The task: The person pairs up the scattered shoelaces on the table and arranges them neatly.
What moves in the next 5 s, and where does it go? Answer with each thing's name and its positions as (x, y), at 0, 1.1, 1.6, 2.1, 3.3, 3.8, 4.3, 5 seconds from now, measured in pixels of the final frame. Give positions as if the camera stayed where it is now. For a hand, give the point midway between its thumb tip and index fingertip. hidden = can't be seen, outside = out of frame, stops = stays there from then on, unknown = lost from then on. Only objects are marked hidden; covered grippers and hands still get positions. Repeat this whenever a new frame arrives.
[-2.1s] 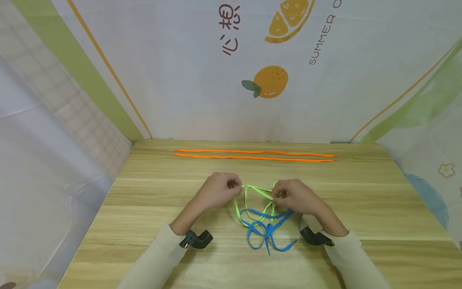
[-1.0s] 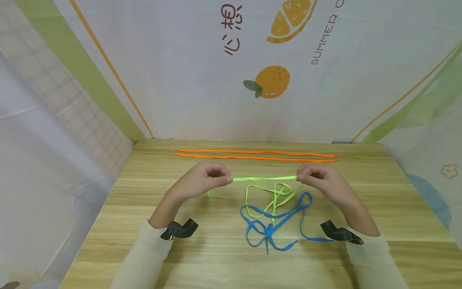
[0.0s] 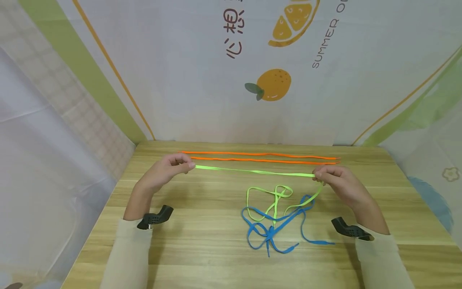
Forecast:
neon green shoelace: (260, 172) (251, 166) (251, 163) (253, 163) (257, 161) (260, 163) stops
left hand: (188, 169) (158, 154) (154, 152) (154, 152) (158, 157) (164, 157) (170, 160) (175, 162)
right hand: (315, 179) (328, 177) (339, 175) unknown

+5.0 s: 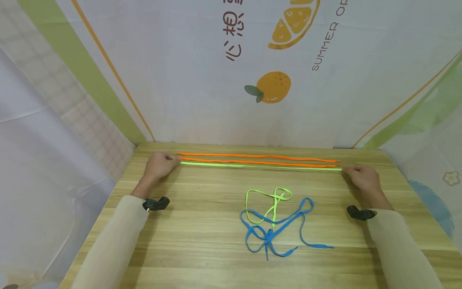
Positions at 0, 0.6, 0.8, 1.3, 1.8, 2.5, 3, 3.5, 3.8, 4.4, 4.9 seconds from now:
left hand: (174, 163) (175, 164) (176, 165) (176, 165) (173, 162) (177, 163) (205, 170) (235, 185) (248, 195) (261, 207) (264, 210)
right hand: (344, 168) (339, 168) (339, 169) (337, 171) (340, 171) (337, 170) (313, 175) (290, 191) (281, 202) (273, 214) (272, 225)

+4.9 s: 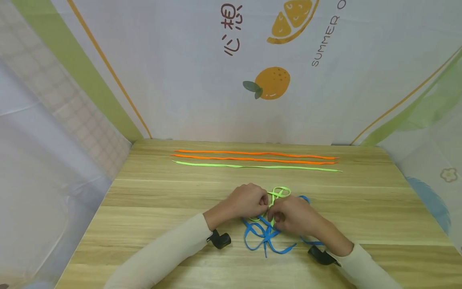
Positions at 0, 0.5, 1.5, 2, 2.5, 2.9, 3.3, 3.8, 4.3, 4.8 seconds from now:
neon green shoelace: (274, 196) (275, 196) (271, 195) (271, 196) (264, 193) (262, 194) (259, 196) (258, 191) (258, 184) (256, 175)
left hand: (263, 208) (261, 210) (255, 199) (249, 191) (235, 178) (209, 169) (194, 167) (182, 164) (173, 163) (166, 163)
right hand: (271, 224) (271, 227) (278, 219) (292, 204) (308, 187) (318, 179) (329, 177) (335, 173) (341, 172) (347, 172)

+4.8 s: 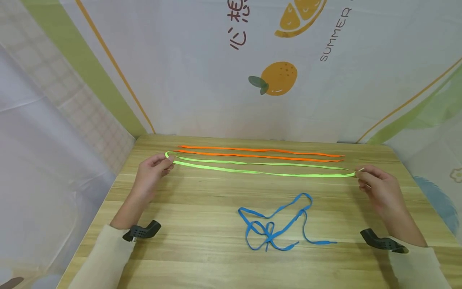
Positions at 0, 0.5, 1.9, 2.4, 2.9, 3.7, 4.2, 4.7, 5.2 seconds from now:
right hand: (354, 171) (356, 174) (364, 174) (363, 172) (357, 170) (348, 169) (346, 172) stops

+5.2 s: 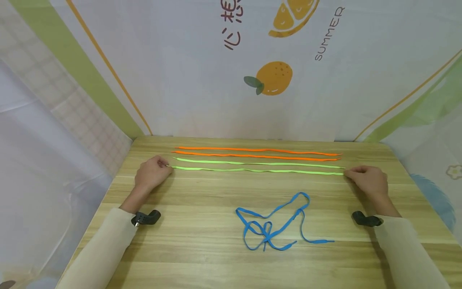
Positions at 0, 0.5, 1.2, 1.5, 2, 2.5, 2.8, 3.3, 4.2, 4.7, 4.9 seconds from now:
left hand: (165, 167) (163, 166) (198, 170) (217, 178) (234, 196) (238, 207) (238, 210) (237, 212) (243, 210) (241, 208) (238, 208)
right hand: (346, 172) (352, 172) (329, 172) (314, 178) (299, 191) (289, 201) (286, 204) (277, 209) (263, 216) (265, 220) (268, 220)

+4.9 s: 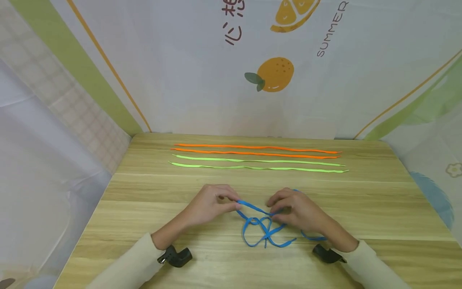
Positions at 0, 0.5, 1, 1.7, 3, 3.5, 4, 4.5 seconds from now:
blue shoelace: (269, 214) (267, 207) (267, 203) (266, 195) (261, 186) (261, 182) stops
left hand: (238, 206) (231, 205) (229, 205) (218, 197) (186, 185) (179, 182) (170, 180) (164, 177)
right hand: (268, 218) (277, 214) (285, 208) (298, 199) (316, 187) (329, 183) (340, 182) (347, 183)

